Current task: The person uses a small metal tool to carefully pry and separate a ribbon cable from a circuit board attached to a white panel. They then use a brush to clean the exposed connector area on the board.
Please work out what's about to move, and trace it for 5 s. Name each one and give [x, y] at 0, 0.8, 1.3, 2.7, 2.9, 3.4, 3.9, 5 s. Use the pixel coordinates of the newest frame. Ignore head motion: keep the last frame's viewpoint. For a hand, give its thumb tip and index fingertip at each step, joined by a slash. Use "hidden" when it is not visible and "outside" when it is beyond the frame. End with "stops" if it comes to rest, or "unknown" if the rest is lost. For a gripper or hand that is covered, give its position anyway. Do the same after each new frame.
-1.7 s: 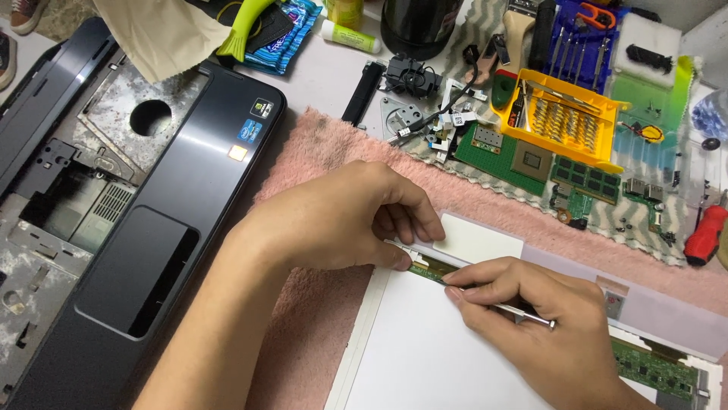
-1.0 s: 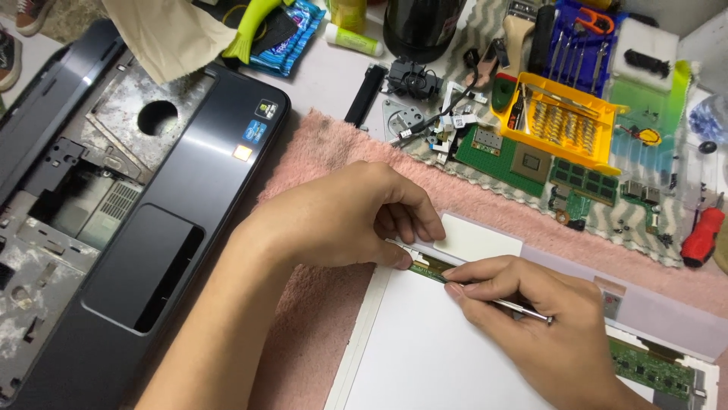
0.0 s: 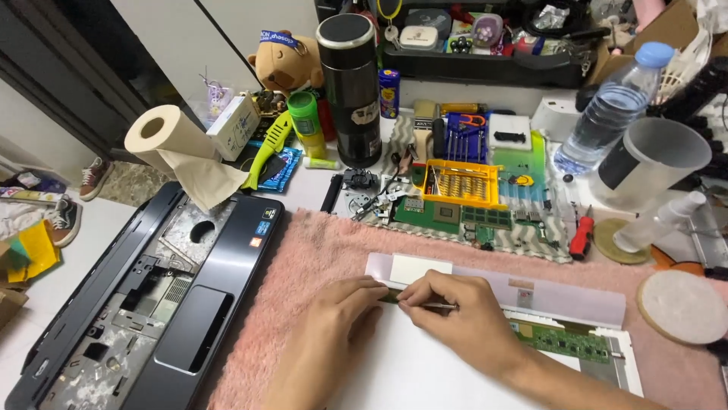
small silver metal screwdriver: [432, 304] [433, 304] [440, 294] [436, 301] [439, 302] [445, 303] [447, 304] [453, 305]
left hand: [374, 312]/[386, 289] [379, 334]/[379, 279] [387, 331]/[378, 280] [382, 328]/[368, 285] [381, 326]/[369, 286] [379, 327]/[371, 290] [386, 330]/[387, 311] [395, 328]/[395, 297]
right hand: [405, 308]/[406, 311] [406, 306]/[410, 309] [417, 302]/[418, 299] [413, 311]/[409, 307] [416, 310]/[416, 308] [420, 312]/[417, 310] [423, 313]/[424, 313] [427, 313]/[424, 311]

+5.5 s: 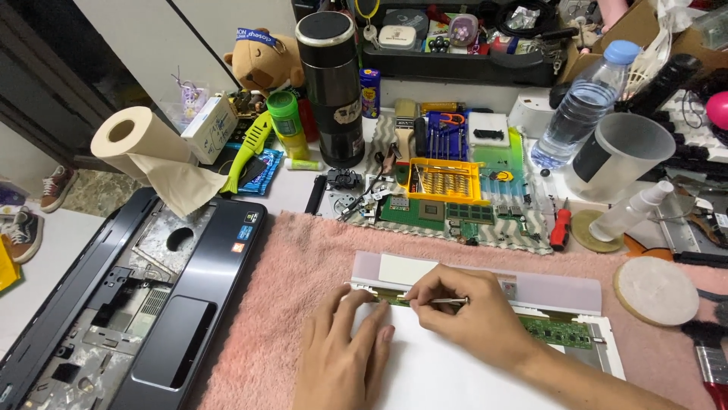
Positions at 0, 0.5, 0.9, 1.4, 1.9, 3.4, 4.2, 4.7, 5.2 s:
small silver metal screwdriver: [439, 301] [444, 301] [446, 301] [444, 304] [442, 300] [517, 317] stops
left hand: [389, 331]/[383, 306] [392, 335]/[392, 315] [385, 341]/[390, 312] [385, 342]/[391, 312] [385, 338]/[391, 308] [408, 344]/[397, 302] [407, 342]/[395, 300] [411, 340]/[399, 306] [411, 341]/[397, 308]
right hand: [417, 308]/[415, 308] [419, 309]/[415, 308] [425, 313]/[422, 312] [421, 314]/[418, 315] [422, 310]/[419, 310] [489, 322]/[486, 318] [496, 323]/[493, 317] [492, 326]/[487, 323] [496, 325]/[493, 323]

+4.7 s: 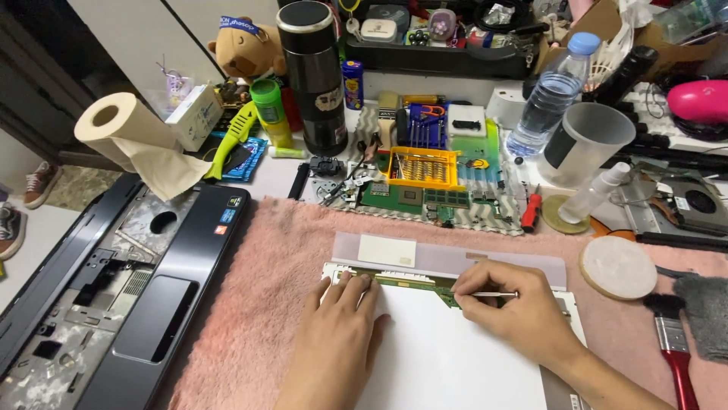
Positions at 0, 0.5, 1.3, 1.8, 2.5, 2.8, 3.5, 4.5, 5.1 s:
small silver metal screwdriver: [487, 294] [492, 293] [498, 292] [501, 295] [501, 301] stops
right hand: [464, 301]/[459, 299] [468, 301]/[465, 298] [475, 300]/[471, 297] [476, 303]/[475, 299] [479, 311]/[478, 311] stops

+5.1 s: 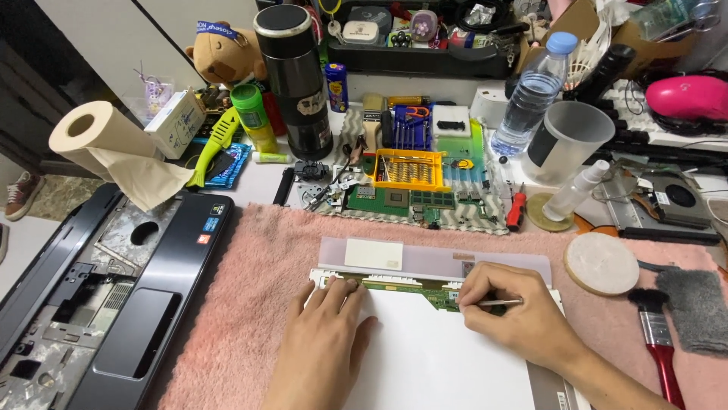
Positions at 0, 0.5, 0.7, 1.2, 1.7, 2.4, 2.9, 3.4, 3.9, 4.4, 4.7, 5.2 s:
small silver metal screwdriver: [490, 302] [557, 270] [560, 303] [543, 299] [537, 302] [535, 305] [541, 305] [544, 303] [541, 306] stops
left hand: [374, 319]/[363, 292] [384, 323]/[377, 296] [443, 347]/[442, 322] [459, 320]/[465, 306] [461, 316]/[463, 305] stops
right hand: [468, 313]/[471, 314] [517, 274]/[526, 275] [528, 308]/[529, 305] [515, 307]/[522, 305] [510, 310]/[521, 310] [509, 314]/[517, 315] [516, 313]/[522, 311] [517, 311]/[525, 311] [510, 312]/[523, 313] stops

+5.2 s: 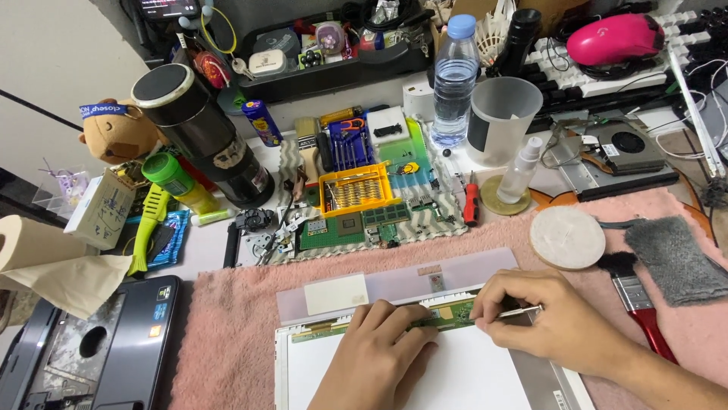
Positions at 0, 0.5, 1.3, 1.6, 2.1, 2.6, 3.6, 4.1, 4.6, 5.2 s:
small silver metal screwdriver: [510, 313] [510, 312] [521, 306] [521, 300] [520, 297] [517, 304] [520, 308] [524, 303] [531, 300] [532, 302]
left hand: [433, 342]/[432, 333] [435, 342]/[432, 334] [436, 343]/[435, 333] [436, 344]/[435, 332] [434, 343]/[435, 332] [435, 332]/[436, 314] [433, 321]/[436, 334] [438, 333]/[440, 328] stops
right hand: [481, 326]/[496, 327] [483, 325]/[494, 327] [501, 323]/[503, 320] [496, 313]/[501, 313] [491, 310]/[502, 311] [489, 317]/[499, 318] [493, 321]/[503, 322] [499, 316]/[506, 316] [505, 314]/[509, 313] [505, 319]/[512, 315]

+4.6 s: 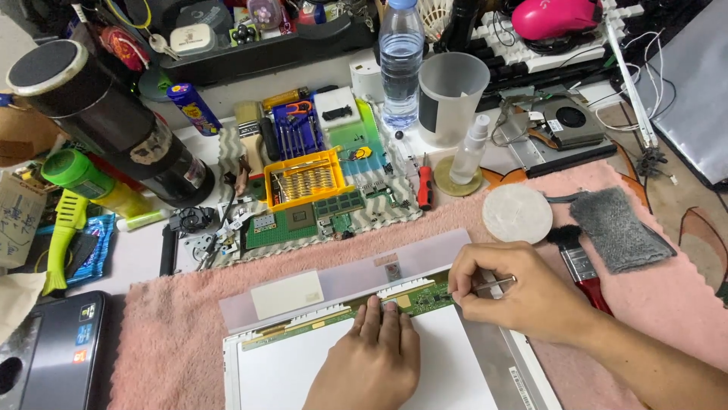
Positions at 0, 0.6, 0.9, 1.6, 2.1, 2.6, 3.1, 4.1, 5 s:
small silver metal screwdriver: [485, 286] [485, 288] [483, 289] [498, 285] [497, 283] [494, 275] [497, 270] [515, 261] [505, 282]
left hand: [399, 330]/[402, 314] [397, 331]/[402, 316] [393, 331]/[401, 314] [392, 319]/[401, 307] [397, 319]/[400, 312] [397, 317]/[402, 309] [413, 324]/[411, 311] [417, 334]/[416, 323] [429, 332]/[432, 315]
right hand: [461, 301]/[464, 301] [460, 307]/[466, 303] [459, 308]/[468, 304] [476, 305]/[478, 302] [476, 298]/[478, 295] [472, 293]/[479, 289] [468, 286]/[475, 283] [484, 278]/[488, 276] [478, 296]/[485, 297]

